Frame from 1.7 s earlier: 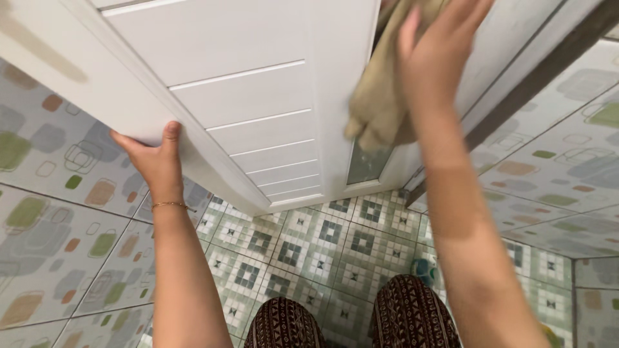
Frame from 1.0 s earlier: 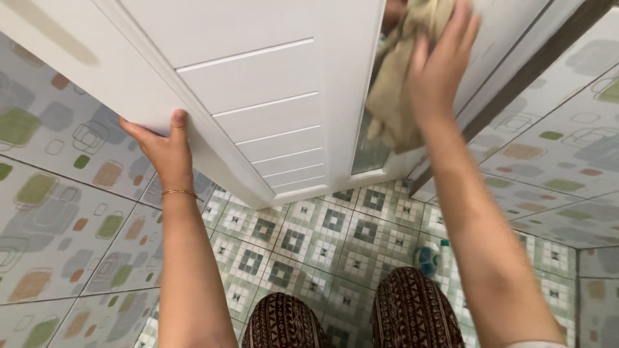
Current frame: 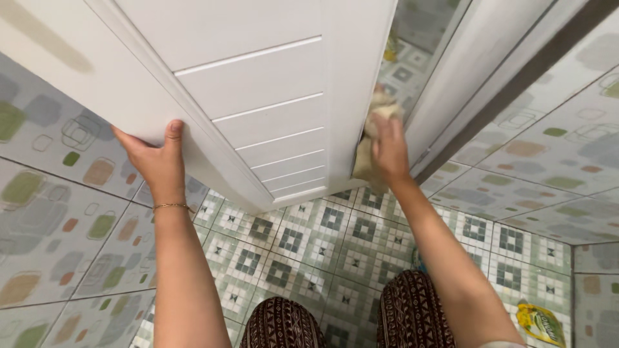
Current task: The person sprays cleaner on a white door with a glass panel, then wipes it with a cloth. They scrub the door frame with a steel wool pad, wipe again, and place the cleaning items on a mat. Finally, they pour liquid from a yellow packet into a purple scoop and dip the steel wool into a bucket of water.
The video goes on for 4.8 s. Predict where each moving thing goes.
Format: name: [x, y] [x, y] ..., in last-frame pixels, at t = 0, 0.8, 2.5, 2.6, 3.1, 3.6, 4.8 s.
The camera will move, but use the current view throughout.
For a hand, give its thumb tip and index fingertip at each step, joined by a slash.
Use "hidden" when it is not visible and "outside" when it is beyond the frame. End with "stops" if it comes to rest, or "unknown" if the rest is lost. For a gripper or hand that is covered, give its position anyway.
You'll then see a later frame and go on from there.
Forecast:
beige cloth: [373, 143] [367, 151] [382, 100] [381, 105] [377, 106] [373, 135] [369, 144]
left hand: [181, 121]/[118, 114] [176, 124]/[116, 119] [166, 126]/[136, 112] [166, 131]/[136, 113] [164, 126]/[128, 111] [163, 116]/[128, 101] [165, 117]/[139, 109]
right hand: [380, 133]/[380, 106] [367, 143]/[369, 125] [422, 53]/[441, 39] [408, 80]/[433, 62] [406, 68]/[429, 58] [381, 129]/[392, 114] [361, 140]/[365, 126]

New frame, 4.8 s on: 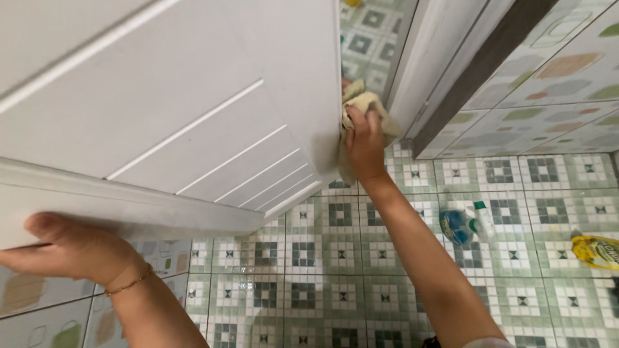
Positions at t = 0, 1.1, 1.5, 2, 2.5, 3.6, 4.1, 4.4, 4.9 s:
beige cloth: [363, 128] [361, 104] [358, 131] [360, 162] [363, 144] [357, 167] [361, 148] [356, 161] [364, 175]
left hand: [39, 223]/[10, 213] [53, 252]/[23, 244] [51, 260]/[58, 246] [40, 251]/[61, 253] [53, 268]/[72, 259] [48, 264]/[68, 260] unknown
right hand: [351, 126]/[351, 108] [371, 84]/[398, 63] [370, 118]/[389, 104] [367, 146]/[379, 132] [355, 134]/[355, 119] [365, 144]/[380, 130] [359, 140]/[370, 124] [357, 153]/[367, 138] [374, 150]/[378, 140]

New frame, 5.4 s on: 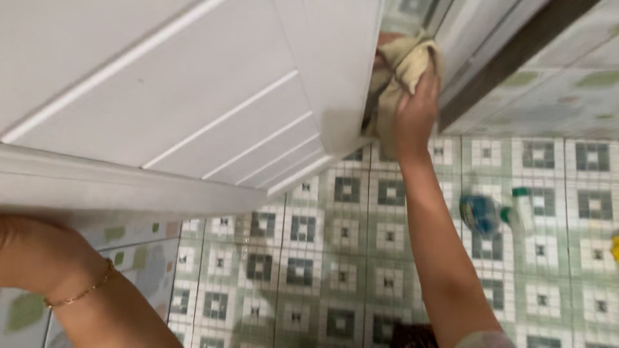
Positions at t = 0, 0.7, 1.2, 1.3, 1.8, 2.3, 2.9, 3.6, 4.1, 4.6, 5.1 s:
beige cloth: [401, 85] [378, 168] [387, 183] stops
blue spray bottle: [490, 215] [490, 215] [490, 215] [490, 215] [489, 206] [419, 178] [423, 187] [453, 192] [505, 187] [498, 181] [495, 180]
left hand: outside/[2, 220] outside outside [45, 279]/outside [229, 226]/[200, 208] [341, 213]/[342, 184] [359, 227]/[363, 192] [362, 221]/[365, 189] [355, 219]/[354, 187] [345, 213]/[342, 180] [342, 209]/[340, 177]
right hand: [409, 88]/[427, 54] [386, 172]/[393, 151] [510, 231]/[530, 215] [526, 236]/[556, 217] [478, 195]/[500, 175] [417, 137]/[432, 106] [408, 152]/[419, 135] [453, 166]/[476, 150] [511, 179]/[520, 175] [510, 170]/[538, 169] [511, 155]/[519, 158]

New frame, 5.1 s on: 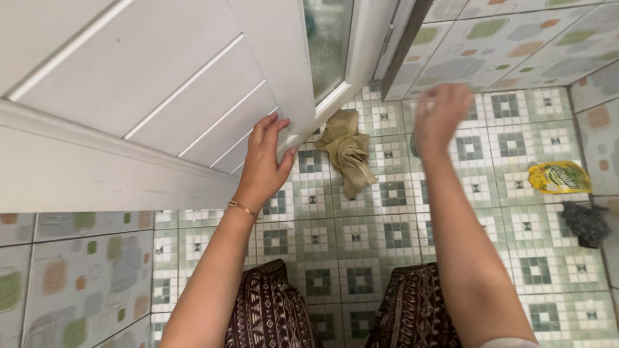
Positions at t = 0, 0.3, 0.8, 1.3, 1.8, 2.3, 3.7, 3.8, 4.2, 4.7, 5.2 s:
steel wool pad: [585, 222] [585, 222] [585, 222] [585, 222] [585, 216] [495, 206] [350, 75] [348, 64] [322, 67] [318, 65] [318, 57]
left hand: [293, 151]/[286, 121] [309, 151]/[305, 121] [325, 162]/[325, 133] [456, 211]/[466, 190] [406, 209]/[412, 190] [398, 205]/[407, 186] [189, 193]/[129, 214] [183, 187]/[120, 213] [174, 185]/[112, 218] [171, 183]/[109, 220] [175, 187]/[111, 224]
right hand: [424, 97]/[430, 97] [363, 133]/[366, 128] [422, 144]/[421, 140] [545, 208]/[549, 204] [582, 231]/[588, 227] [488, 217]/[491, 208] [345, 70]/[357, 65] [342, 58]/[354, 54] [315, 82]/[316, 66] [321, 71]/[317, 62] [324, 71]/[317, 57]

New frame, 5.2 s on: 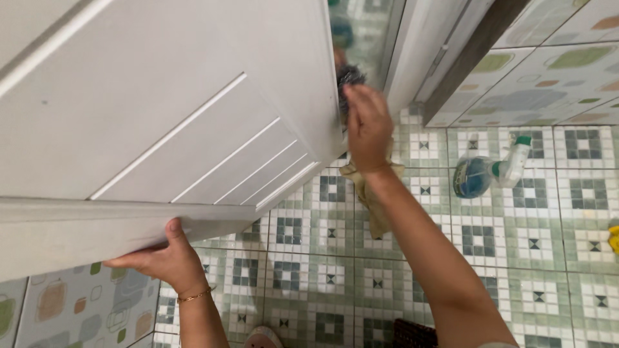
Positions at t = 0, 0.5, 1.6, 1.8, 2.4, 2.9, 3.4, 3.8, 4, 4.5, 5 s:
steel wool pad: [352, 87] [370, 75] [369, 58] [370, 62] [365, 92] [354, 124] [358, 106] [351, 121] [359, 75] [349, 132] [361, 106]
right hand: [358, 102]/[351, 86] [377, 81]/[370, 64] [371, 65]/[365, 47] [375, 66]/[366, 47] [371, 90]/[374, 72] [357, 119]/[359, 107] [350, 121]/[344, 104] [349, 127]/[350, 110] [347, 114]/[345, 87] [348, 131]/[353, 111] [362, 114]/[371, 86]

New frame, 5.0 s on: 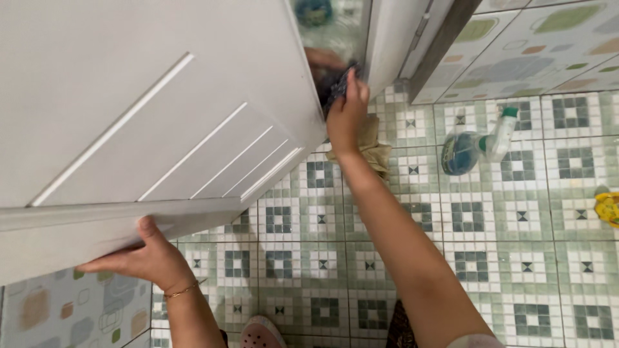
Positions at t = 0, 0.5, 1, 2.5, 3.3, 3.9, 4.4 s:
steel wool pad: [340, 87] [342, 40] [350, 92] [343, 104] [343, 102] [341, 91] [344, 91]
right hand: [343, 95]/[351, 65] [340, 72]/[353, 29] [348, 98]/[358, 74] [350, 111]/[353, 89] [345, 111]/[347, 84] [345, 97]/[349, 64] [345, 100]/[357, 65]

